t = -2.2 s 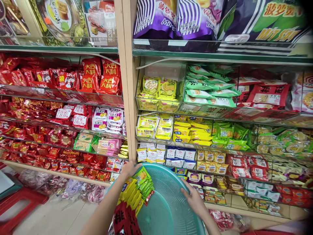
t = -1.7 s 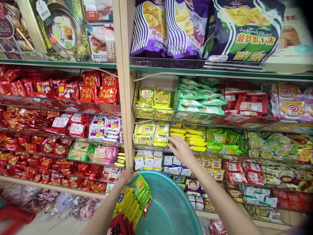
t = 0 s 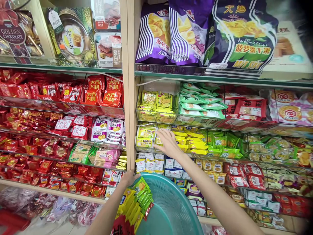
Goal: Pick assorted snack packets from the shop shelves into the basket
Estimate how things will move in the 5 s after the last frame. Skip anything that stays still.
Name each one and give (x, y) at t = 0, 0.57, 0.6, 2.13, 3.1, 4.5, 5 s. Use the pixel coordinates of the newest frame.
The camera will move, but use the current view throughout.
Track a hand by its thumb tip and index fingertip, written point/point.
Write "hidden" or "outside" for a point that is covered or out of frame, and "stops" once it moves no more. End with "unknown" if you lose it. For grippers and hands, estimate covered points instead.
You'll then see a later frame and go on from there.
teal plastic basket: (156, 212) (156, 210) (156, 211) (157, 223) outside outside outside
bunch of yellow-and-white snack packets: (146, 134) (146, 134) (146, 134) (144, 145) (148, 181) (155, 232) (156, 232)
right hand: (154, 145)/(155, 131) (145, 143)/(144, 127) (145, 143)/(144, 127) (147, 148)/(143, 142) (151, 191)/(148, 180) outside/(148, 233) (154, 227)/(155, 217)

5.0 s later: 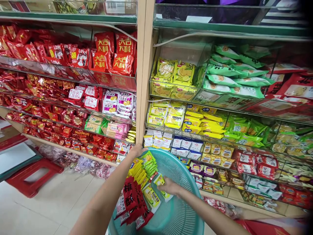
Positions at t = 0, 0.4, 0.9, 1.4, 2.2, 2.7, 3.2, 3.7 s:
teal plastic basket: (156, 197) (155, 196) (157, 190) (160, 183) (159, 177) (160, 177) (160, 177) (157, 184)
bunch of yellow-and-white snack packets: (157, 192) (152, 193) (148, 193) (148, 193) (146, 188) (146, 188) (146, 188) (148, 195)
right hand: (157, 188)/(158, 182) (148, 188)/(151, 187) (144, 199)/(148, 190) (151, 183)/(152, 170) (171, 104)/(171, 107) (170, 105)/(170, 106) unknown

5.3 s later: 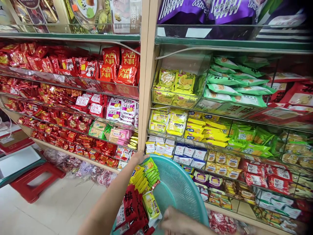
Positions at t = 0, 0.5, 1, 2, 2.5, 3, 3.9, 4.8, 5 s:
teal plastic basket: (160, 201) (161, 198) (163, 195) (163, 190) (163, 190) (163, 190) (163, 191) (160, 198) (160, 198)
stack of yellow-and-white snack packets: hidden hidden hidden hidden hidden (157, 117) (158, 118) (154, 190) (153, 193)
right hand: (158, 227)/(162, 234) (147, 192)/(151, 190) (146, 196)/(151, 187) (159, 117)/(162, 114) (158, 118)/(161, 116) (160, 120)/(160, 113) (165, 121)/(159, 113) (152, 190)/(153, 191) (151, 193)/(153, 194)

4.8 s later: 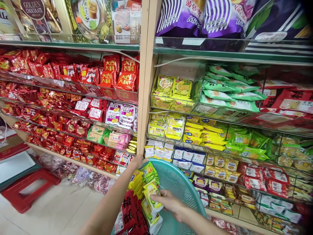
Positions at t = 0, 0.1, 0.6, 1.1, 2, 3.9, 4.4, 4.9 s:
teal plastic basket: (159, 204) (160, 205) (159, 206) (159, 206) (159, 209) (160, 208) (161, 202) (161, 197)
stack of yellow-and-white snack packets: (153, 196) (152, 200) (148, 204) (146, 202) (147, 203) (145, 203) stops
right hand: (151, 196)/(152, 198) (150, 199)/(153, 200) (147, 203)/(149, 198) (148, 196)/(152, 190) outside (147, 191)/(144, 193) unknown

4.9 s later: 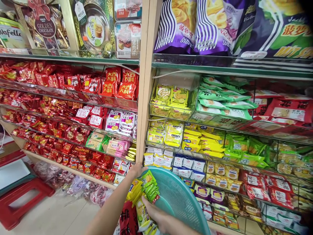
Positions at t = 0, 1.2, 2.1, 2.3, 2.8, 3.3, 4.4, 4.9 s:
teal plastic basket: (161, 209) (162, 203) (162, 200) (162, 200) (162, 204) (161, 215) stops
yellow-and-white snack packet: hidden hidden hidden hidden (155, 128) (156, 180) (141, 207) (141, 210)
right hand: (144, 194)/(140, 203) (160, 127)/(157, 123) (161, 125)/(158, 124) (161, 125)/(158, 125) (161, 129)/(157, 127) (156, 178)/(158, 181) (139, 219)/(141, 201) (148, 195)/(146, 196)

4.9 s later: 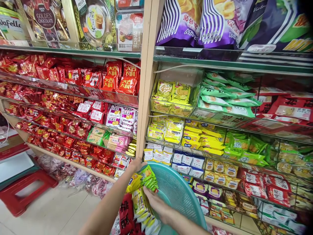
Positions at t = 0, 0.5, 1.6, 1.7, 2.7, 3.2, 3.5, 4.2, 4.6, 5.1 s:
teal plastic basket: (159, 206) (158, 197) (159, 192) (158, 191) (159, 190) (158, 202) (156, 210) (157, 210) stops
yellow-and-white snack packet: hidden hidden hidden hidden (165, 120) (167, 127) (156, 171) (146, 191) (143, 195) (140, 197)
right hand: (147, 189)/(145, 189) (151, 164)/(147, 165) (165, 117)/(164, 115) (164, 117)/(165, 115) (167, 117)/(170, 118) (175, 131)/(179, 133) (168, 172)/(168, 167) (153, 195)/(156, 184) (149, 196)/(152, 193) (142, 206)/(147, 200)

